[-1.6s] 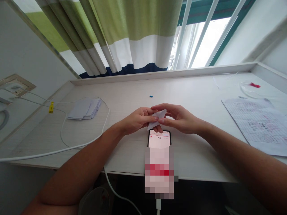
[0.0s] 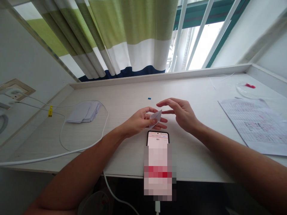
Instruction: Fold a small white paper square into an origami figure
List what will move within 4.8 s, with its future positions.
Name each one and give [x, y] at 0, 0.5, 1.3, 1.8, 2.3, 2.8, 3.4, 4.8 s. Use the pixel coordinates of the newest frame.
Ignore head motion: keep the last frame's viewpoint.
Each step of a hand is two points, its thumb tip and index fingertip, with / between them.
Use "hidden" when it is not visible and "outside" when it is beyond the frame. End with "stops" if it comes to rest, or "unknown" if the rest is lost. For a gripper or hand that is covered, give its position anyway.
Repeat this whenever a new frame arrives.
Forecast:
small folded white origami paper: [156, 118] [156, 117] [160, 111] [162, 111] [155, 103] [160, 111] [156, 107] [155, 105]
left hand: [162, 120]/[160, 115] [163, 121]/[166, 117] [164, 121]/[160, 125] [166, 121]/[164, 123] [156, 110]/[157, 111] [160, 113]/[159, 107] [159, 109]/[160, 108] [160, 111]/[162, 105]
right hand: [164, 100]/[158, 107] [160, 107]/[159, 113] [158, 107]/[158, 113] [165, 99]/[160, 106] [165, 97]/[162, 96] [160, 106]/[164, 97] [155, 110]/[156, 103] [160, 108]/[159, 108]

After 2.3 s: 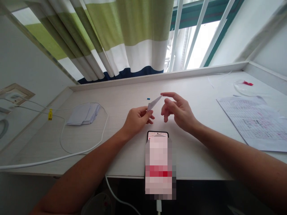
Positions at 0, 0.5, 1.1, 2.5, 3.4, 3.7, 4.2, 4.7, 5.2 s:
small folded white origami paper: [154, 103] [159, 111] [155, 107] [154, 105] [155, 106] [152, 105] [152, 111] [155, 106] [155, 107]
left hand: [156, 110]/[156, 111] [159, 113]/[158, 107] [157, 109]/[159, 108] [159, 111]/[160, 105] [155, 105]/[159, 110] [150, 103]/[156, 107] [155, 106]/[158, 107] [156, 107]/[158, 108] [153, 105]/[158, 109]
right hand: [163, 98]/[160, 96] [158, 107]/[162, 97] [154, 110]/[155, 103] [158, 108]/[158, 108] [158, 107]/[155, 110] [155, 110]/[151, 111] [158, 108]/[150, 104] [154, 107]/[159, 103] [153, 108]/[155, 109]

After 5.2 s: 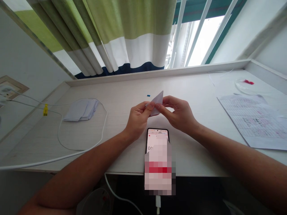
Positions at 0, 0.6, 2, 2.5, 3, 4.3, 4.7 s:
left hand: [154, 101]/[159, 106] [155, 102]/[158, 104] [159, 108]/[160, 107] [160, 111]/[161, 104] [159, 107]/[160, 102] [156, 106]/[157, 98] [159, 109]/[158, 98]
right hand: [154, 105]/[156, 105] [155, 105]/[159, 111] [158, 103]/[160, 100] [160, 100]/[164, 102] [162, 101]/[160, 102] [161, 109]/[160, 110] [160, 108]/[159, 109]

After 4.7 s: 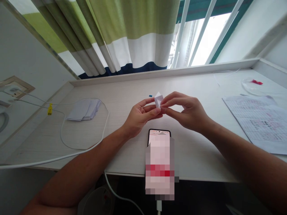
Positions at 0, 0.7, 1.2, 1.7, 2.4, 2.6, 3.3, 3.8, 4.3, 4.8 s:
small folded white origami paper: [158, 101] [158, 102] [155, 106] [156, 108] [159, 112] [159, 112] [155, 114] [155, 114] [158, 111] [159, 112]
left hand: [160, 110]/[160, 98] [161, 110]/[160, 100] [160, 106]/[157, 99] [160, 106]/[160, 106] [163, 109]/[163, 110] [162, 109]/[161, 104] [158, 112]/[160, 109] [157, 112]/[159, 109] [164, 114]/[161, 110] [163, 114]/[163, 108]
right hand: [161, 109]/[160, 110] [160, 109]/[160, 111] [160, 110]/[160, 112] [159, 109]/[163, 108] [160, 107]/[160, 110] [165, 105]/[160, 106] [162, 116]/[161, 117] [163, 114]/[162, 114] [164, 108]/[167, 105] [164, 109]/[162, 107]

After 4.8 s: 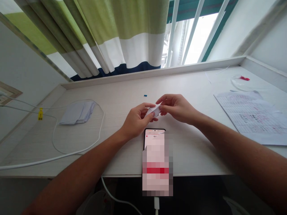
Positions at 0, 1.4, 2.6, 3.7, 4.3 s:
left hand: [157, 113]/[157, 107] [156, 109]/[152, 99] [160, 112]/[160, 110] [160, 114]/[159, 110] [157, 109]/[163, 110]
right hand: [158, 108]/[157, 106] [154, 108]/[154, 108] [152, 109]/[157, 108] [153, 107]/[154, 107] [153, 106]/[155, 107]

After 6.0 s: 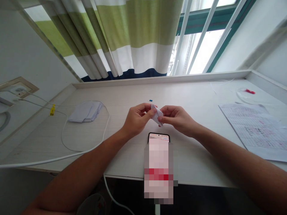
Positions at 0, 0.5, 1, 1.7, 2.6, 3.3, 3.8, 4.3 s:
left hand: [157, 108]/[158, 109] [156, 108]/[159, 110] [158, 108]/[154, 107] [160, 112]/[157, 104] [169, 119]/[166, 116] [166, 118]/[165, 120] [169, 121]/[169, 119] [169, 124]/[168, 122]
right hand: [157, 120]/[159, 117] [157, 111]/[159, 117] [156, 113]/[155, 110] [159, 110]/[158, 109] [160, 107]/[162, 110] [159, 111]/[161, 114] [160, 109]/[163, 114] [161, 108]/[163, 112]

